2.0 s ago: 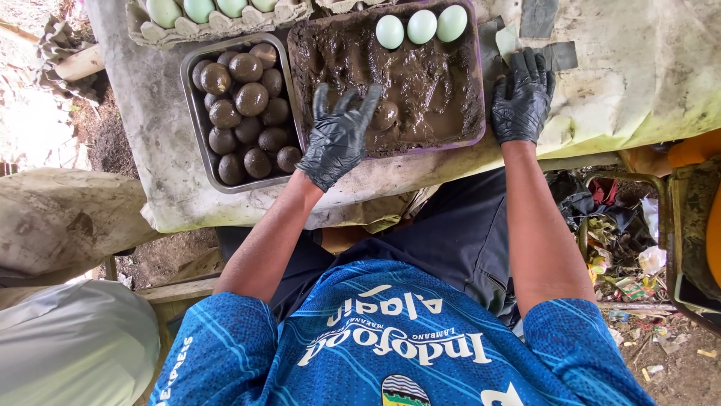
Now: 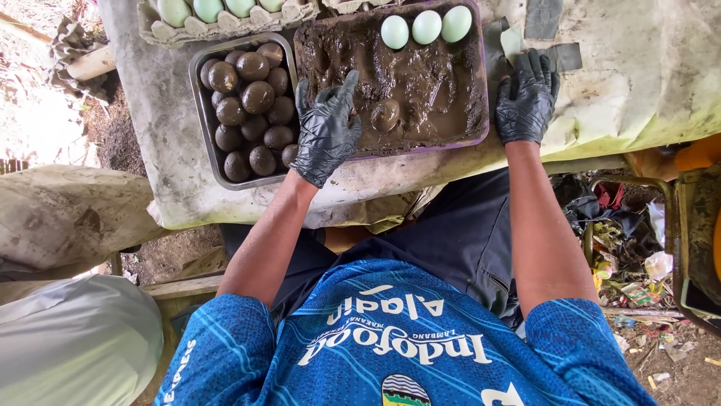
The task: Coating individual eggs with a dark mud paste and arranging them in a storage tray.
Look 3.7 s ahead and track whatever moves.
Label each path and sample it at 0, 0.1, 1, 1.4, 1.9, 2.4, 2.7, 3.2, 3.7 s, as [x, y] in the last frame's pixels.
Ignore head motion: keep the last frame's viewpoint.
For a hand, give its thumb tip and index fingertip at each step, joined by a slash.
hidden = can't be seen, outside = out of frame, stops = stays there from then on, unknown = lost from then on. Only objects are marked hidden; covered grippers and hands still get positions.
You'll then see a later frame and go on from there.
left hand: [332, 90]/[357, 73] [362, 114]/[360, 78] [333, 95]/[338, 46] [325, 101]/[326, 47] [344, 115]/[373, 65] [368, 122]/[381, 77] [352, 120]/[376, 75] [362, 137]/[387, 98] [361, 136]/[388, 100]

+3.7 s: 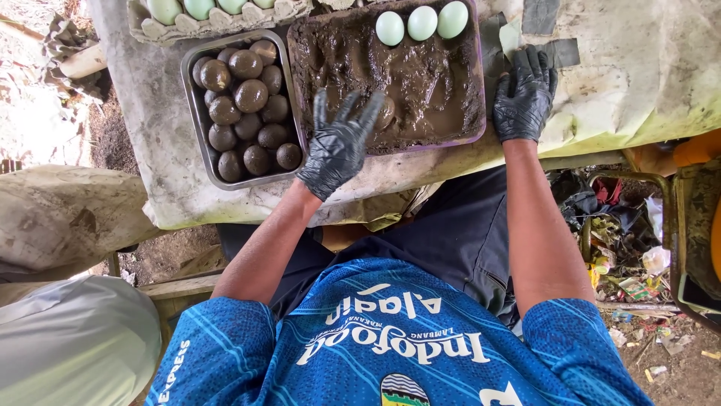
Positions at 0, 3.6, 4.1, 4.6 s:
left hand: [357, 135]/[384, 99] [388, 99]/[373, 85] [359, 89]/[389, 67] [370, 85]/[339, 111]

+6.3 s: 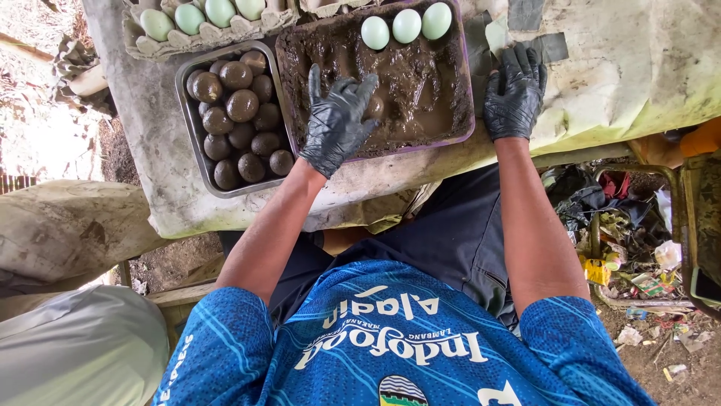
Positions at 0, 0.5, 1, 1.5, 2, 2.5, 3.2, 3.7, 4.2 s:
mud-coated egg: [373, 107] [373, 110] [381, 110] [391, 110] [333, 121] [234, 151] stops
left hand: [369, 100]/[372, 69] [362, 85]/[370, 66] [338, 94]/[371, 83] [388, 143]/[384, 78] [335, 122]/[309, 81] [241, 162]/[195, 115] [271, 138]/[239, 104] [340, 43]/[377, 25] [370, 40]/[381, 4]

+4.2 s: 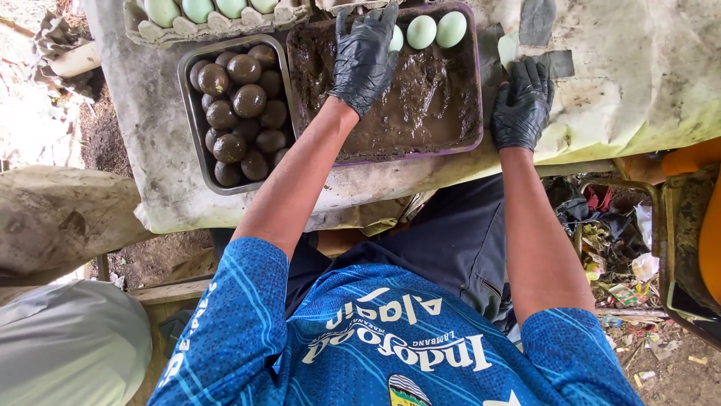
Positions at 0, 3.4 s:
pale green duck egg: [393, 38] [381, 102]
left hand: [378, 40]/[392, 5] [366, 104]/[377, 70]

